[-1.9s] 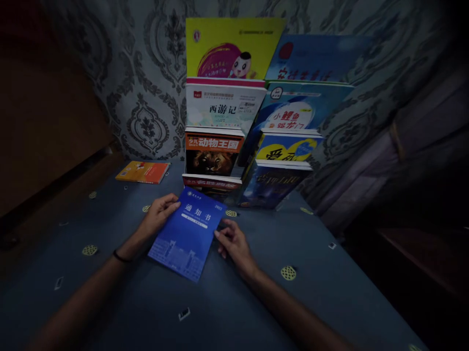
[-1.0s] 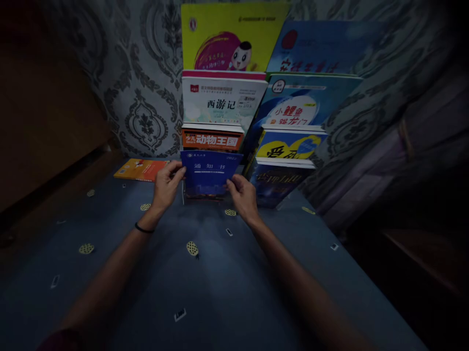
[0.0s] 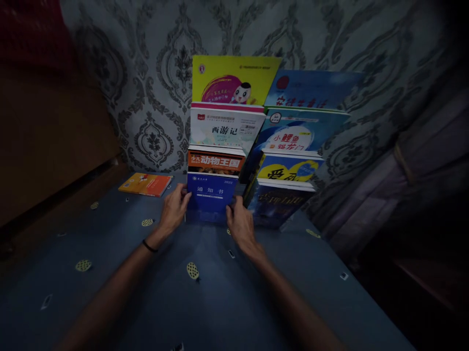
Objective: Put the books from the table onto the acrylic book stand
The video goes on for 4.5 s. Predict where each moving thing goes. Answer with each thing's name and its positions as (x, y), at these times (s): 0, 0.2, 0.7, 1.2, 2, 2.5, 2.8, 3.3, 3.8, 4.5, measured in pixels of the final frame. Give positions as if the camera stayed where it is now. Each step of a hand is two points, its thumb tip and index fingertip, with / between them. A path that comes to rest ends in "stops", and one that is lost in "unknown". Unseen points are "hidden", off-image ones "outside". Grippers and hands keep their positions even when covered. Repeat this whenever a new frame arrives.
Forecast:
blue book with white lettering: (210, 198) (210, 197) (210, 198) (210, 201) (210, 211) stops
orange and yellow paperback book: (146, 184) (146, 184) (146, 184) (146, 184) (146, 184) (145, 182) (141, 200) (131, 246) (123, 265) (120, 265)
left hand: (191, 193)/(191, 191) (190, 193)/(190, 192) (189, 193)/(189, 193) (189, 195)/(188, 195) (184, 209)/(184, 198) (164, 195)/(161, 189) unknown
right hand: (229, 207)/(228, 200) (229, 207)/(228, 201) (228, 208)/(227, 201) (229, 209)/(228, 200) (229, 227)/(235, 207) (215, 245)/(211, 231) (215, 246)/(209, 237) (207, 254)/(197, 251) (89, 269)/(95, 250) (135, 236)/(137, 222)

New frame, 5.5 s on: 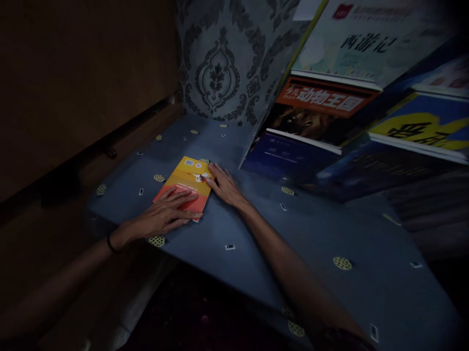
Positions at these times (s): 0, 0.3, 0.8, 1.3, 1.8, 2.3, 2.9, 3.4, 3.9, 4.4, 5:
orange and yellow paperback book: (186, 186) (187, 188) (184, 186) (186, 186) (201, 192) (208, 194) (204, 196) (207, 195) (218, 194) (214, 199) (214, 194)
left hand: (187, 222)/(202, 215) (178, 204)/(188, 195) (151, 183)/(153, 176) (159, 184)/(162, 179) (186, 180)/(190, 172) (239, 211)/(246, 202) (188, 201)/(191, 188) (191, 202)/(190, 190) (210, 239)/(215, 216) (205, 188)/(207, 180) (200, 190)/(200, 181)
right hand: (205, 178)/(206, 165) (204, 182)/(203, 172) (154, 199)/(152, 187) (182, 180)/(180, 171) (232, 189)/(226, 187) (237, 216)/(231, 217) (199, 199)/(195, 188) (233, 211)/(229, 196) (239, 186)/(227, 181) (231, 195)/(228, 183) (225, 186)/(220, 174)

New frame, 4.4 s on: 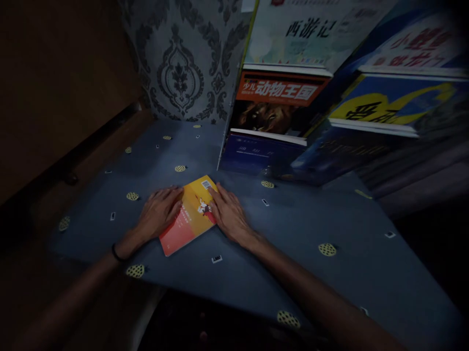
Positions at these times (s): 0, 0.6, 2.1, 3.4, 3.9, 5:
orange and yellow paperback book: (189, 214) (190, 206) (179, 207) (181, 203) stops
left hand: (181, 201)/(183, 190) (176, 204)/(177, 192) (206, 220)/(207, 204) (204, 215)/(206, 204) (205, 209)/(206, 200) (199, 211)/(204, 206)
right hand: (210, 202)/(207, 188) (203, 193)/(197, 181) (228, 209)/(219, 195) (229, 211)/(221, 193) (229, 209)/(221, 194) (225, 210)/(219, 197)

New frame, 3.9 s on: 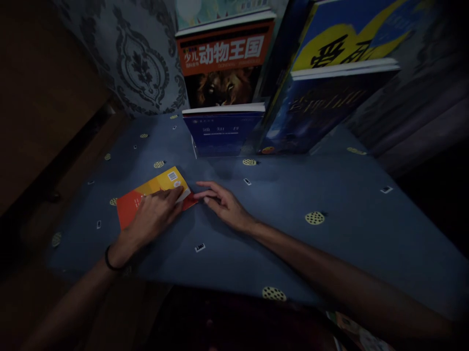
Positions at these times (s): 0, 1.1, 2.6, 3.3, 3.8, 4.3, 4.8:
left hand: (180, 201)/(182, 193) (175, 204)/(182, 199) (181, 203)/(181, 202) (176, 204)/(182, 201) (177, 211)/(186, 197) (179, 211)/(186, 196) (140, 248)/(133, 214)
right hand: (203, 197)/(194, 183) (199, 199)/(192, 186) (194, 200)/(190, 189) (195, 200)/(191, 189) (197, 198)/(194, 190) (196, 208)/(183, 203) (194, 212)/(181, 200)

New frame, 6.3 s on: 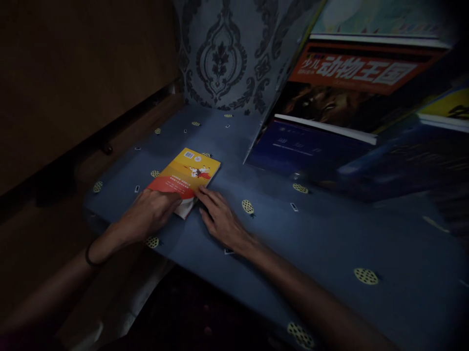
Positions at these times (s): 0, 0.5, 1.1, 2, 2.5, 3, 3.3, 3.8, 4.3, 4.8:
orange and yellow paperback book: (183, 181) (183, 181) (186, 184) (187, 185) (182, 184) (183, 185) (191, 177) (217, 166) (226, 173) (280, 183)
left hand: (180, 200)/(177, 207) (160, 219)/(182, 209) (193, 161)/(196, 151) (189, 155)/(193, 152) (179, 155)/(173, 164) (181, 158)/(184, 165) (181, 154)/(189, 159) (195, 149)/(202, 149) (207, 154)/(211, 157) (270, 151)/(265, 163)
right hand: (202, 208)/(192, 192) (193, 227)/(176, 215) (194, 225)/(176, 215) (180, 200)/(200, 172) (174, 218)/(193, 179) (183, 218)/(201, 175) (190, 209)/(209, 166) (233, 194)/(256, 158) (252, 194)/(248, 187) (318, 204)/(296, 190)

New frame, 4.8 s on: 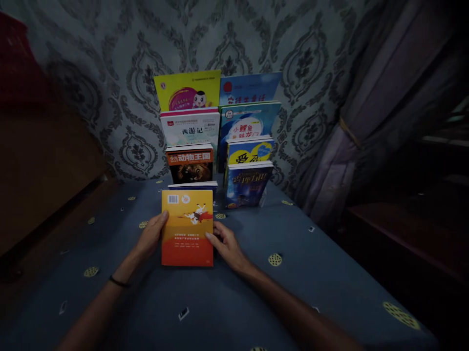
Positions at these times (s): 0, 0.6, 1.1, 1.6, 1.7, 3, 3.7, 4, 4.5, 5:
orange and yellow paperback book: (188, 227) (194, 220) (203, 263) (201, 271) (201, 270) (199, 270) (201, 268) (196, 273) (199, 269) (197, 264)
left hand: (171, 210)/(179, 215) (180, 202)/(183, 205) (184, 219)/(183, 225) (184, 236)/(187, 232) (190, 243)/(194, 235) (173, 241)/(168, 229) (174, 239)/(172, 234) (184, 243)/(185, 237) (183, 240)/(184, 238) (181, 252)/(183, 227)
right hand: (206, 232)/(200, 226) (210, 215)/(206, 216) (210, 211)/(209, 223) (203, 233)/(196, 231) (194, 242)/(185, 231) (205, 290)/(204, 255) (209, 294)/(210, 256) (207, 300)/(208, 258) (215, 272)/(218, 244) (213, 259)/(211, 244)

